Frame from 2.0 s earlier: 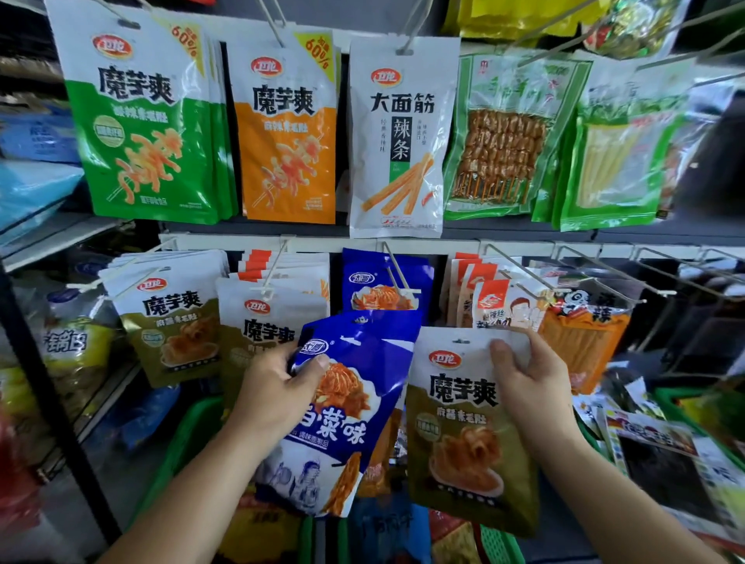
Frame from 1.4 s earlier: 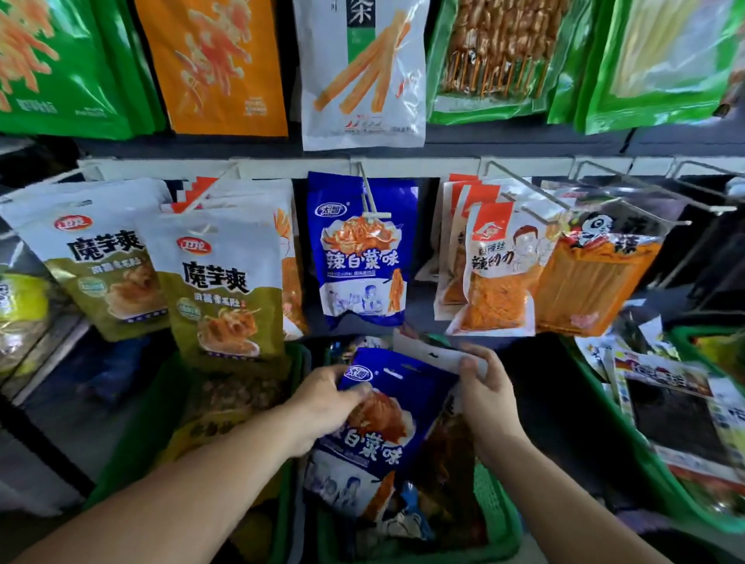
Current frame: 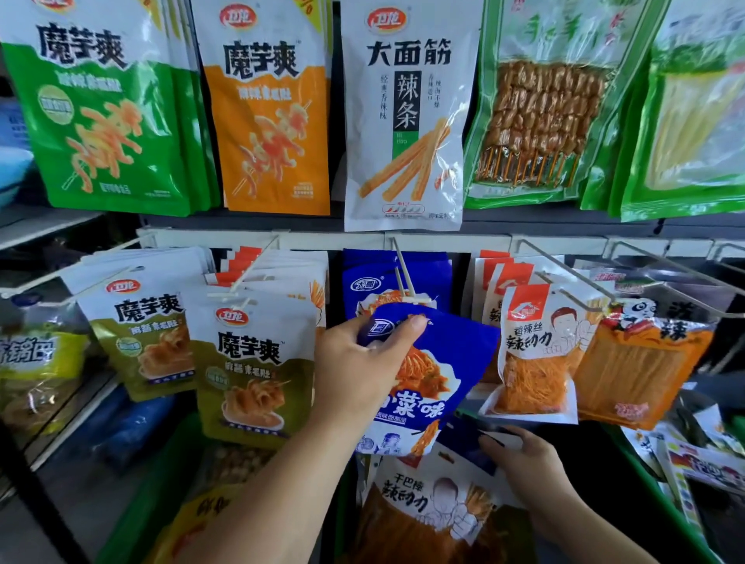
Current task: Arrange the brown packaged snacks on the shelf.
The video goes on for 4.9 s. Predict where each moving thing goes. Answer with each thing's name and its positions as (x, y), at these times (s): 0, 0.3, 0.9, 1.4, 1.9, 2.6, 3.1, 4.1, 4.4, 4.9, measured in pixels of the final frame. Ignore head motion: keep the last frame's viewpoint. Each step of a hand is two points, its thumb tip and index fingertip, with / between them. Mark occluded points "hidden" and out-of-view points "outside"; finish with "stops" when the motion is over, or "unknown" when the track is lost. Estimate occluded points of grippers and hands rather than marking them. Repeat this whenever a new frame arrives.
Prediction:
blue spicy cabbage snack packet: (419, 378) (412, 361) (399, 339) (389, 329) (389, 329) (389, 329) (389, 329) hidden hidden hidden
blue spicy cabbage snack packet: (463, 436) (459, 436) (443, 427) (453, 427) (426, 413) (399, 403) (407, 392) (398, 350) (410, 334) (401, 343)
olive-brown and white konjac packet: (512, 529) (503, 558) (509, 539) outside outside outside outside outside (567, 554) outside
white and brown spicy stick packet: (421, 512) (416, 522) (426, 502) (431, 526) (449, 523) (475, 498) (460, 493) (478, 496) (466, 489) (458, 486)
left hand: (413, 317)/(403, 327) (397, 295)/(396, 318) (370, 320)/(345, 325) (431, 450)/(414, 425) (438, 421)/(415, 429) (380, 362)/(387, 354) (418, 305)/(392, 306) (397, 290)/(377, 283) (378, 337)/(364, 329) (447, 436)/(440, 411)
right hand: (477, 435)/(486, 429) (474, 436)/(479, 426) (477, 438)/(484, 426) (485, 448)/(489, 435) (477, 459)/(479, 441) (508, 435)/(506, 422) (498, 425)/(501, 410) (506, 411)/(504, 392) (504, 403)/(502, 387) (493, 417)/(499, 395)

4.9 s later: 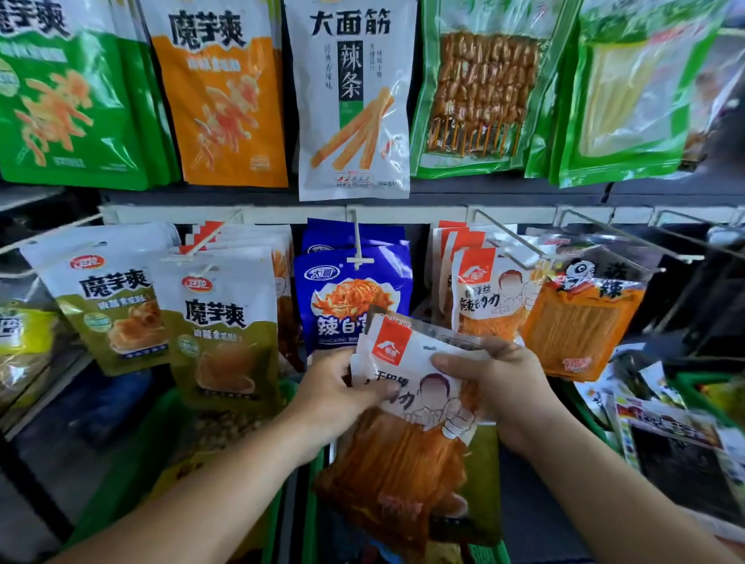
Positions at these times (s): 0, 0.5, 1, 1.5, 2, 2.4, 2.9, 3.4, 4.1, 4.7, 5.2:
olive-brown and white konjac packet: (475, 488) hidden hidden hidden hidden hidden hidden (342, 412) (344, 435) (240, 463) (260, 409)
orange panda snack packet: (471, 343) (508, 373) (660, 381) (630, 335) (589, 302) (590, 297) (579, 308) (579, 308) (579, 308) hidden hidden
white and brown spicy stick packet: (405, 428) (390, 420) (508, 399) (530, 379) (523, 378) (501, 391) (427, 423) (423, 405) (417, 412) (331, 426) (322, 406)
white and brown spicy stick packet: hidden hidden hidden hidden hidden hidden hidden (363, 321) (377, 321) (263, 327) (203, 380)
left hand: (396, 386)/(392, 365) (388, 380)/(395, 359) (498, 359)/(502, 345) (521, 343)/(525, 331) (514, 339)/(519, 324) (494, 352)/(503, 334) (418, 373)/(419, 359) (356, 357)/(366, 344) (365, 352)/(380, 347) (253, 344)/(271, 351) (177, 348)/(196, 343)
right hand: (436, 366)/(444, 348) (524, 313)/(544, 334) (658, 287)/(654, 295) (662, 267)/(662, 271) (638, 256)/(673, 267) (593, 290)/(593, 282) (465, 365)/(459, 362) (441, 357)/(438, 343) (428, 363)/(427, 339) (342, 364)/(337, 354) (333, 360)/(332, 356)

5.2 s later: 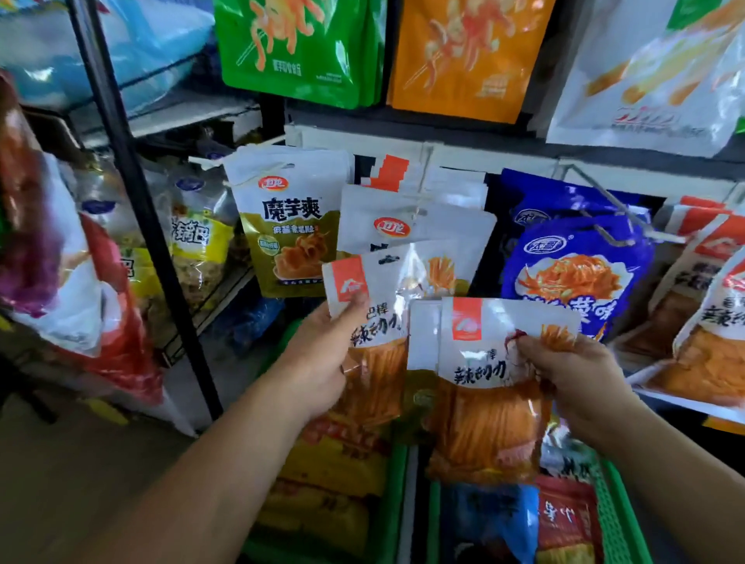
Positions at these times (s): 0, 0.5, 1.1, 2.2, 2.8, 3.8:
olive-brown and white konjac packet: (421, 372) (405, 394) (446, 393) hidden hidden hidden
olive-brown and white konjac packet: (407, 238) (407, 238) (407, 238) (407, 238) (407, 238) (398, 277)
white and brown spicy stick packet: (495, 390) (488, 407) (528, 413) (477, 407) (368, 389) (321, 399)
white and brown spicy stick packet: (384, 331) (410, 309) (397, 338) (445, 299) (354, 286) (321, 279)
left hand: (366, 291)/(378, 290) (403, 319)/(421, 314) (353, 304)/(377, 300) (439, 334)/(425, 333) (328, 322)/(341, 334) (299, 318)/(313, 325)
right hand: (516, 342)/(515, 337) (515, 356)/(510, 340) (548, 367)/(552, 348) (532, 338)/(517, 345) (444, 287)/(479, 253) (434, 251)/(434, 242)

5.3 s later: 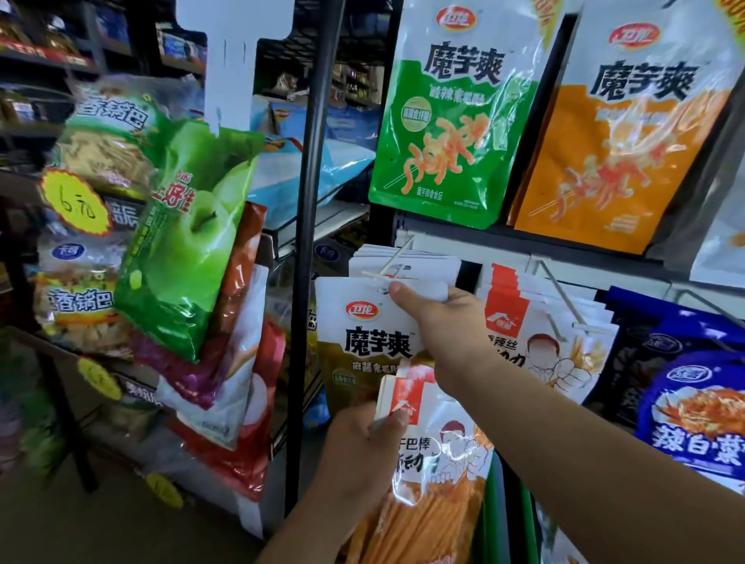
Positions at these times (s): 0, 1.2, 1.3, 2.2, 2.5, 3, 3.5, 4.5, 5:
olive-brown and white konjac packet: (372, 349) (372, 328) stops
white and brown spicy stick packet: (425, 483) (458, 505) (459, 499) outside outside outside outside (510, 513) (484, 496)
white and brown spicy stick packet: hidden (449, 380) (450, 378) (640, 441) (732, 472) outside outside (502, 391) (468, 373)
white and orange shredded snack packet: (541, 355) (541, 355) (546, 372) (722, 482) outside outside outside outside outside
left hand: (404, 404)/(381, 442) (430, 410)/(437, 428) (435, 410)/(440, 429) (553, 485)/(561, 523) (715, 515)/(720, 554) outside outside (499, 422)/(489, 455) (455, 407)/(463, 423)
right hand: (392, 288)/(395, 290) (560, 392)/(593, 365) (562, 357)/(611, 329) (724, 439)/(717, 435) outside outside outside (568, 365)/(577, 348) (563, 343)/(559, 344)

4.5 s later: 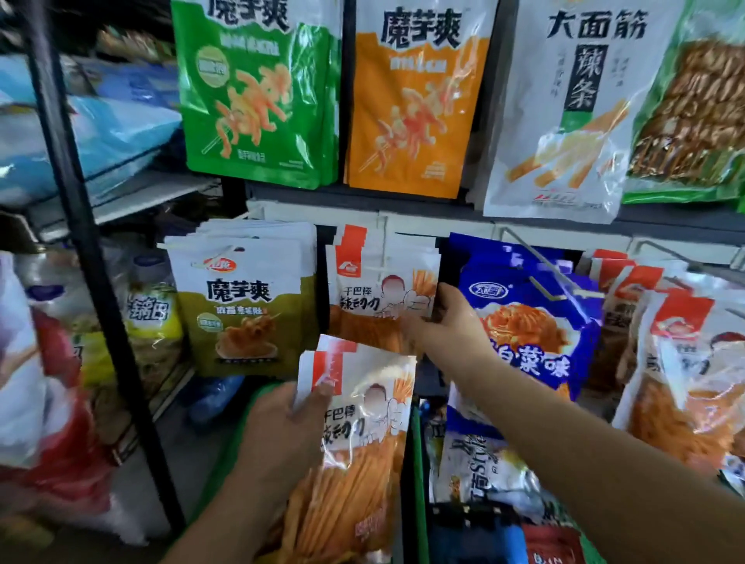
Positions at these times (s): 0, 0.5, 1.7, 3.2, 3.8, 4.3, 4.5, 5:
olive-brown and white konjac packet: hidden hidden hidden hidden hidden hidden (467, 421) (484, 408)
white and brown spicy stick packet: (347, 454) (326, 445) (284, 453) (408, 473) (418, 467) (417, 459) (385, 425) (405, 379)
white and brown spicy stick packet: (340, 344) (309, 334) (269, 339) hidden hidden hidden hidden hidden
left hand: (334, 373)/(333, 405) (296, 368)/(308, 382) (258, 372)/(270, 392) (388, 403)/(336, 347) (382, 403)/(349, 386) (377, 366)/(370, 371) (357, 334)/(358, 335) (385, 294)/(387, 282)
right hand: (400, 309)/(414, 293) (400, 289)/(402, 292) (362, 354)/(367, 308) (410, 405)/(406, 394) (429, 384)/(422, 387) (424, 381)/(418, 382) (447, 364)/(442, 369) (465, 347)/(468, 383)

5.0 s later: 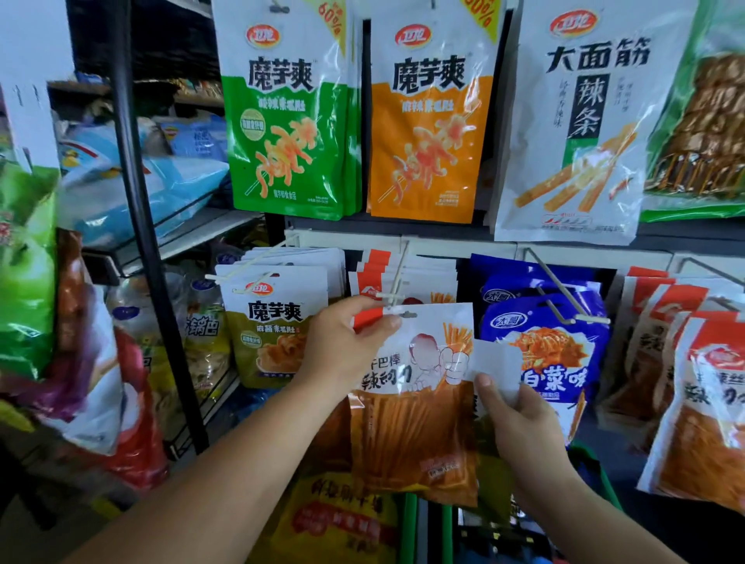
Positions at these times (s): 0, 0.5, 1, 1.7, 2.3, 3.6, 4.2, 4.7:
olive-brown and white konjac packet: (495, 430) (476, 428) (516, 455) (440, 449) (376, 450) (280, 340) (274, 330) (274, 330)
white and brown spicy stick packet: (413, 398) (395, 394) (394, 404) (398, 341) (391, 347) stops
left hand: (397, 317)/(398, 306) (396, 313)/(393, 304) (382, 306)/(382, 303) (382, 298)/(379, 290) (303, 392)/(299, 383) (266, 356)/(266, 309) (321, 370)/(309, 335) (433, 399)/(418, 353)
right hand: (476, 369)/(481, 404) (480, 370)/(478, 380) (533, 392)/(563, 430) (468, 384)/(456, 384) (395, 390)/(385, 390) (286, 288)/(299, 314) (363, 370)/(367, 350) (502, 398)/(499, 371)

